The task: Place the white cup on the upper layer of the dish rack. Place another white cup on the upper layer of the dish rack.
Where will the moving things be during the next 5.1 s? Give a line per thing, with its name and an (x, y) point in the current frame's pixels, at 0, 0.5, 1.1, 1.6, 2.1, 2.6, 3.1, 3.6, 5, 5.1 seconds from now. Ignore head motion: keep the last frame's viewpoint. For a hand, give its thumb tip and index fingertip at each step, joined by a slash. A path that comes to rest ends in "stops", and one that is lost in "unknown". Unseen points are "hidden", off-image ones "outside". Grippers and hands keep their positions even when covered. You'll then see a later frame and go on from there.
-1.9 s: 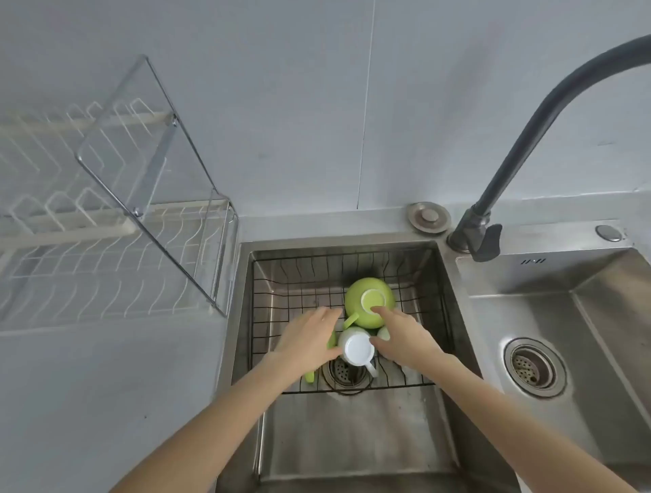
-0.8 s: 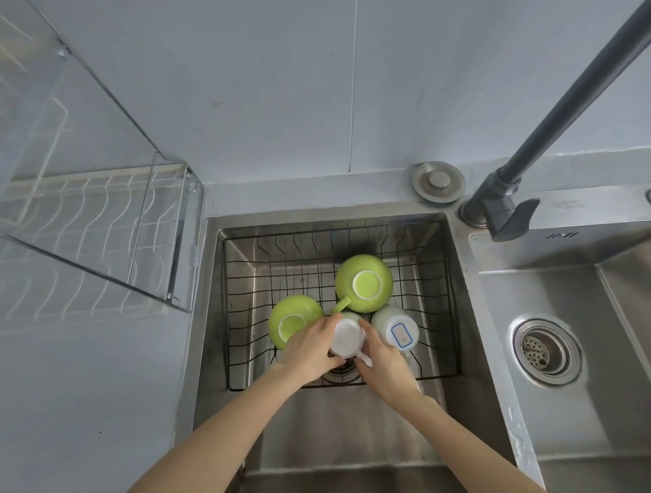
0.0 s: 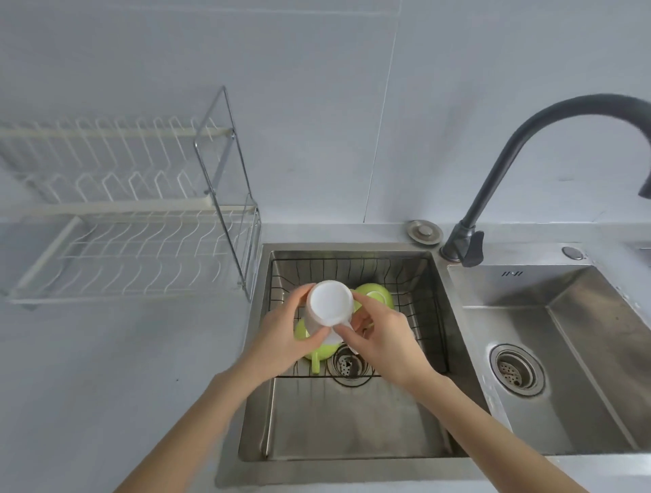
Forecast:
plain white mug: (330, 309) (211, 286) (84, 162) (115, 114) (155, 165) (152, 165) (156, 168) stops
left hand: (329, 330)/(318, 280) (223, 309)/(193, 249) (70, 174)/(77, 97) (106, 113)/(103, 68) (144, 165)/(158, 134) (129, 161)/(144, 127) (155, 88)/(155, 36) (330, 156)/(333, 109) (396, 347)/(386, 327) (393, 352)/(383, 327)
right hand: (331, 323)/(338, 287) (238, 271)/(239, 255) (112, 165)/(101, 91) (118, 111)/(114, 62) (151, 163)/(160, 137) (144, 151)/(155, 128) (215, 124)/(209, 55) (379, 194)/(381, 136) (398, 333)/(402, 325) (398, 332)/(401, 324)

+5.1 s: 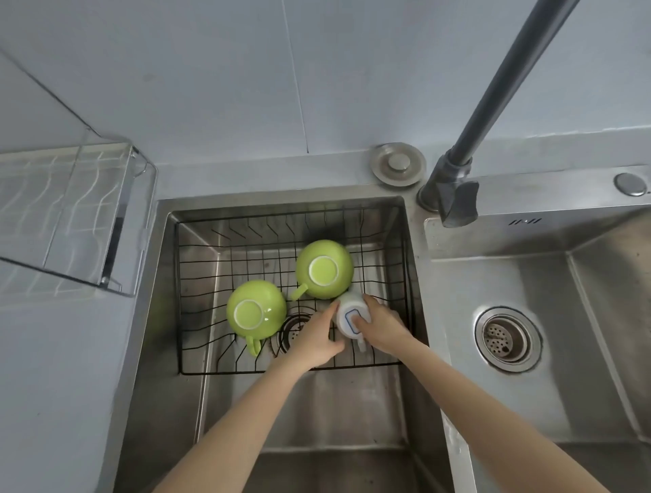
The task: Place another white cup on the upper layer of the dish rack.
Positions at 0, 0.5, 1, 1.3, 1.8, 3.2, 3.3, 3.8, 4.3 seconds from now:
white mug with blue label: (353, 316) (354, 317) (342, 322) (303, 351) (104, 431) hidden outside outside outside
left hand: (345, 338)/(338, 300) (355, 337)/(344, 296) (346, 352)/(338, 299) (302, 394)/(297, 316) (100, 491)/(86, 390) unknown
right hand: (353, 312)/(362, 295) (354, 313)/(363, 302) (353, 322)/(350, 291) (310, 383)/(306, 316) (105, 488)/(100, 370) unknown

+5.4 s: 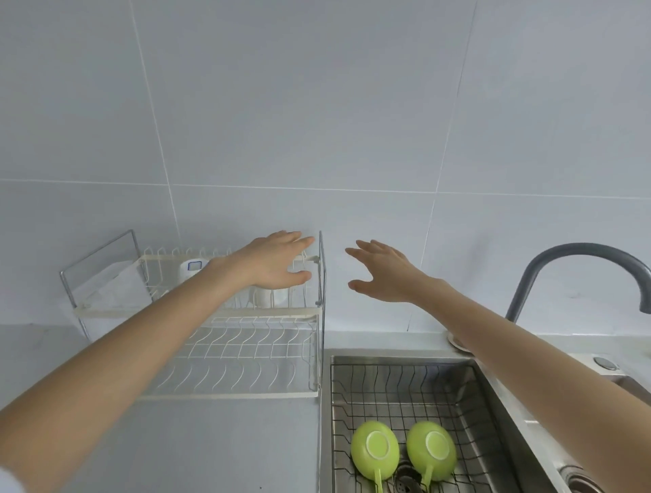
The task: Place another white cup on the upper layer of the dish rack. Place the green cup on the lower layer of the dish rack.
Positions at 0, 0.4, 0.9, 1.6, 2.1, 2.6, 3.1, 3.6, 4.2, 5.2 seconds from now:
green cup: (431, 450) (431, 450) (431, 450) (431, 450) (433, 452) (433, 452) (441, 445) (400, 454) (304, 434) (285, 360)
left hand: (310, 271)/(312, 233) (391, 307)/(390, 271) (436, 359)/(423, 327) (439, 425)/(418, 406) (436, 441)/(412, 424) (434, 437)/(410, 422) (434, 444)/(413, 417) (410, 485)/(379, 422) (303, 469)/(281, 403) (276, 375)/(265, 346)
right hand: (348, 280)/(345, 244) (423, 315)/(416, 280) (458, 363)/(449, 334) (457, 425)/(453, 410) (449, 445)/(450, 440) (446, 440)/(449, 437) (455, 422)/(456, 418) (410, 432)/(415, 412) (293, 452)/(327, 393) (270, 359)/(295, 337)

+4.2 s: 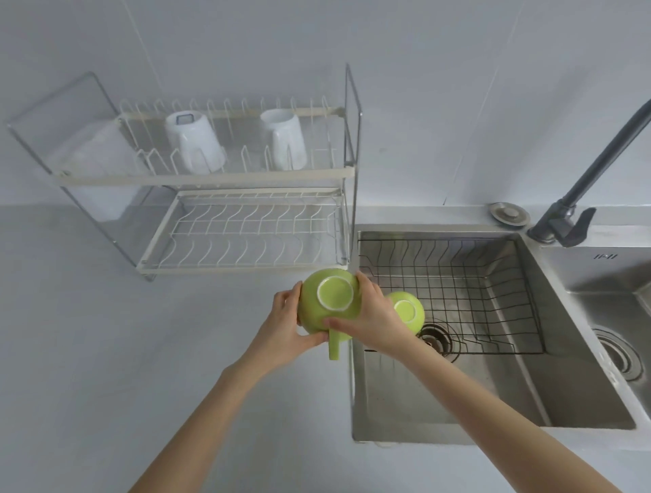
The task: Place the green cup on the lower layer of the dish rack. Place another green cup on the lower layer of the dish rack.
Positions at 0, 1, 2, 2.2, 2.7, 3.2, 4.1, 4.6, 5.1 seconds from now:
green cup: (332, 303) (305, 234) stops
left hand: (333, 334)/(305, 276) (298, 249)/(283, 221) (294, 251)/(278, 214) (290, 249)/(280, 213) (327, 292)/(318, 257) (398, 301)/(387, 268) (406, 310)/(392, 305) (400, 306)/(387, 303) (409, 299)/(400, 288)
right hand: (322, 320)/(356, 266) (290, 234)/(315, 211) (292, 237)/(313, 207) (294, 241)/(309, 208) (350, 292)/(356, 256) (421, 305)/(424, 274) (418, 314)/(423, 304) (409, 311)/(419, 304) (426, 301)/(435, 294)

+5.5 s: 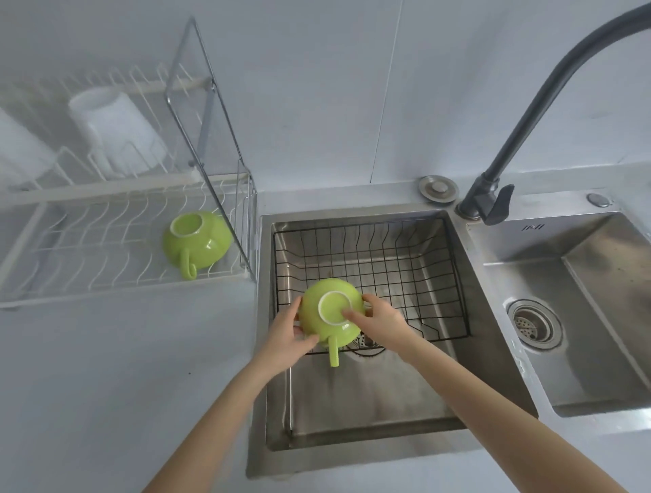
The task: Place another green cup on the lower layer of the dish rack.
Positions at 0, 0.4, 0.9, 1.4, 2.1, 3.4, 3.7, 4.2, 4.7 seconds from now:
green cup: (197, 240) (197, 240) (197, 240) (197, 240) (197, 240) (185, 241) (190, 241) (184, 242) (182, 243)
green cup: (332, 312) (290, 332) (186, 330) (112, 283) (101, 254) (125, 242) (135, 246) (132, 247) (109, 252)
left hand: (319, 337)/(305, 293) (278, 370)/(253, 315) (170, 373)/(138, 306) (90, 315)/(65, 254) (79, 271)/(68, 224) (124, 252)/(100, 214) (133, 257)/(110, 217) (132, 260)/(108, 216) (104, 280)/(81, 230)
right hand: (340, 308)/(352, 297) (290, 328)/(309, 309) (172, 334)/(207, 301) (101, 280)/(133, 253) (96, 254)/(119, 232) (170, 251)/(180, 210) (176, 251)/(187, 210) (172, 251)/(181, 211) (146, 274)/(149, 226)

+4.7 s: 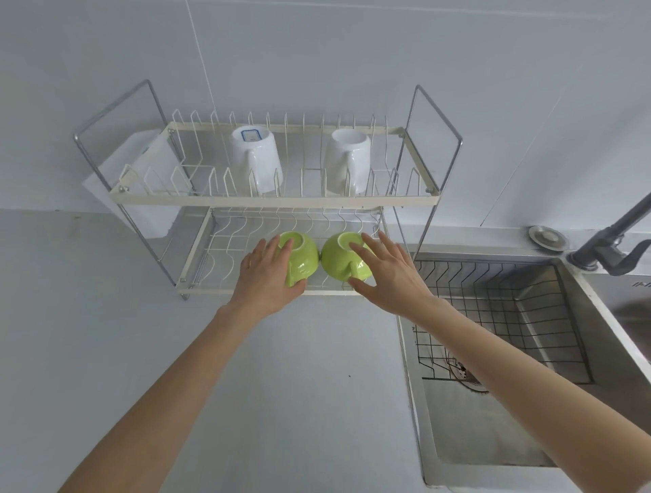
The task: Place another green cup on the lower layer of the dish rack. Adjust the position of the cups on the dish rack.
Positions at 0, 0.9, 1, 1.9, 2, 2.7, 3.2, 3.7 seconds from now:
plain white mug: (348, 161) (348, 161) (348, 161) (351, 162) (360, 162) (367, 165) stops
white mug with blue label: (256, 160) (256, 160) (256, 160) (284, 158) (299, 158) (324, 164) stops
left hand: (304, 278)/(288, 235) (277, 150)/(275, 122) (271, 134)/(269, 108) (295, 146)/(289, 121) (307, 147)/(300, 122) (332, 153)/(327, 127) stops
right hand: (349, 276)/(350, 237) (359, 163)/(354, 125) (354, 151)/(348, 114) (349, 153)/(347, 125) (356, 154)/(353, 125) (366, 159)/(361, 129) stops

